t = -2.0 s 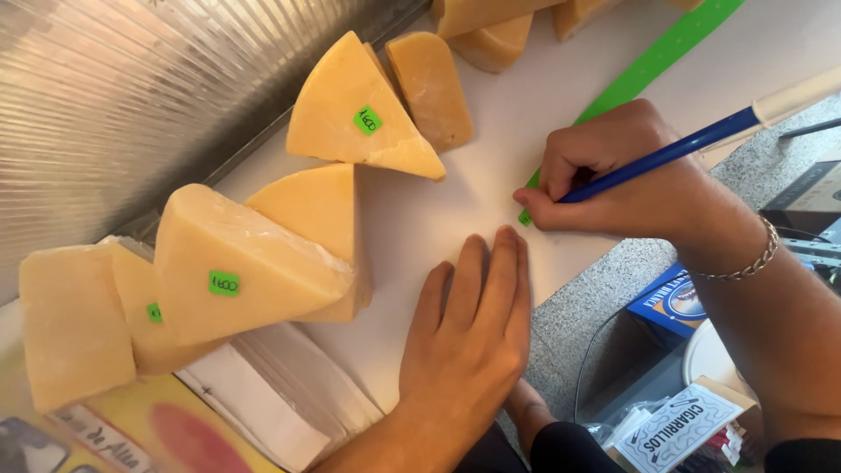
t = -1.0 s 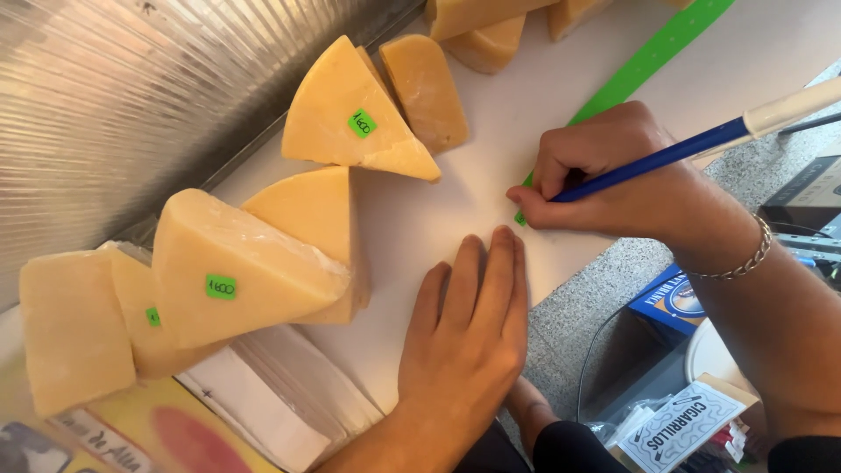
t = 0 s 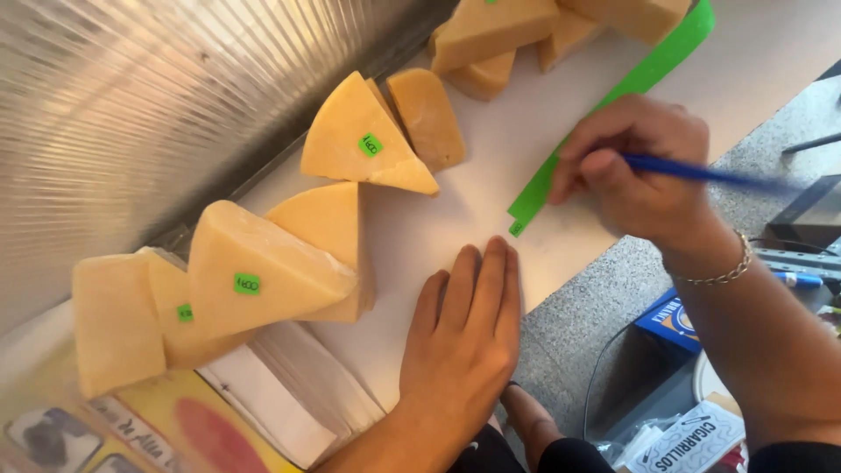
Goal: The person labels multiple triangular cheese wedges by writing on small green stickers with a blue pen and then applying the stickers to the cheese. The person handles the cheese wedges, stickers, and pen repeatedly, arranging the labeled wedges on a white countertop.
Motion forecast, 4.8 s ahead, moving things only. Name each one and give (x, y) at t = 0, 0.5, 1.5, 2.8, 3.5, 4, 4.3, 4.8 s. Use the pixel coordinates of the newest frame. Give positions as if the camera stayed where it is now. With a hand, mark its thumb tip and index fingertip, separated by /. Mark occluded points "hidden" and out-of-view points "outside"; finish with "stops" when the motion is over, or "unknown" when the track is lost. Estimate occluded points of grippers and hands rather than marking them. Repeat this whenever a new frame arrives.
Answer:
blue pen with white cap: (696, 173) (608, 264) (619, 270) (707, 239) (628, 201) (599, 193) outside outside
roll of green stickers with loose strip: (637, 81) (685, 69) outside outside outside outside outside outside
triangular cheese wedge: hidden hidden outside outside outside outside outside (586, 335)
small green price sticker: (516, 226) (516, 226) (533, 267) (576, 216) (307, 411) outside outside (579, 349)
left hand: (496, 297)/(509, 251) (543, 308)/(497, 246) (495, 307)/(498, 283) (595, 246)/(575, 225) outside outside outside (693, 373)/(593, 320)
right hand: (579, 165)/(565, 166) (529, 217)/(559, 210) (558, 287)/(600, 230) (633, 251)/(734, 205) (569, 203)/(630, 177) (549, 175)/(566, 176) outside outside

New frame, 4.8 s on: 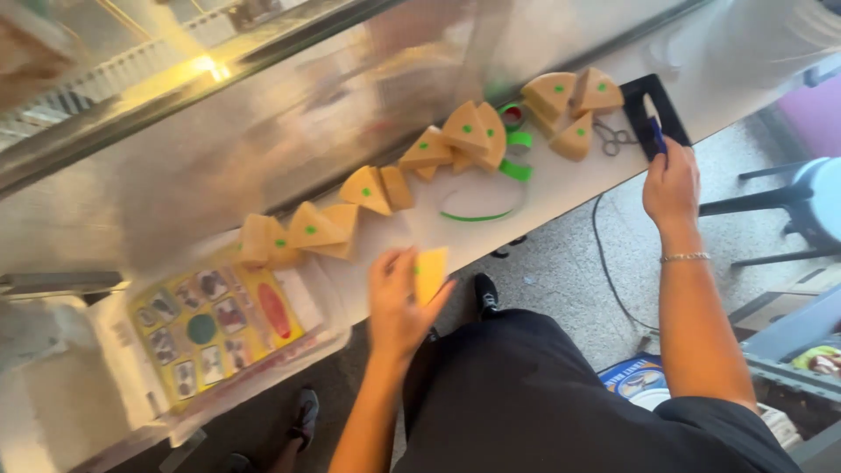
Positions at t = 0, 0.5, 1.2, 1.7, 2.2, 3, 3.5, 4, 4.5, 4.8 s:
blue pen with white cap: (656, 129) (637, 91) stops
roll of green stickers with loose strip: (516, 137) (516, 137) (516, 137) (509, 125) (526, 123) (533, 183) (518, 201) (518, 200) (493, 225) (482, 265)
triangular cheese wedge: (427, 273) (534, 205) (578, 173) stops
small green price sticker: (417, 271) (529, 202) hidden hidden hidden hidden hidden hidden (590, 174) (590, 174)
left hand: (447, 280)/(410, 248) (552, 205)/(522, 182) (523, 186)/(512, 164) (505, 210)/(503, 201) (483, 205)/(482, 195) (535, 196)/(532, 169) (471, 228)/(471, 202) (499, 230)/(483, 183) (486, 245)/(485, 219) (484, 290)/(472, 257)
right hand: (658, 158)/(658, 138) (583, 187)/(578, 156) (551, 133)/(548, 117) (517, 105)/(519, 110) (539, 120)/(542, 110) (554, 201)/(563, 155) (548, 215)/(549, 175) (534, 217)/(547, 176) (505, 243)/(505, 211) (489, 280)/(486, 249)

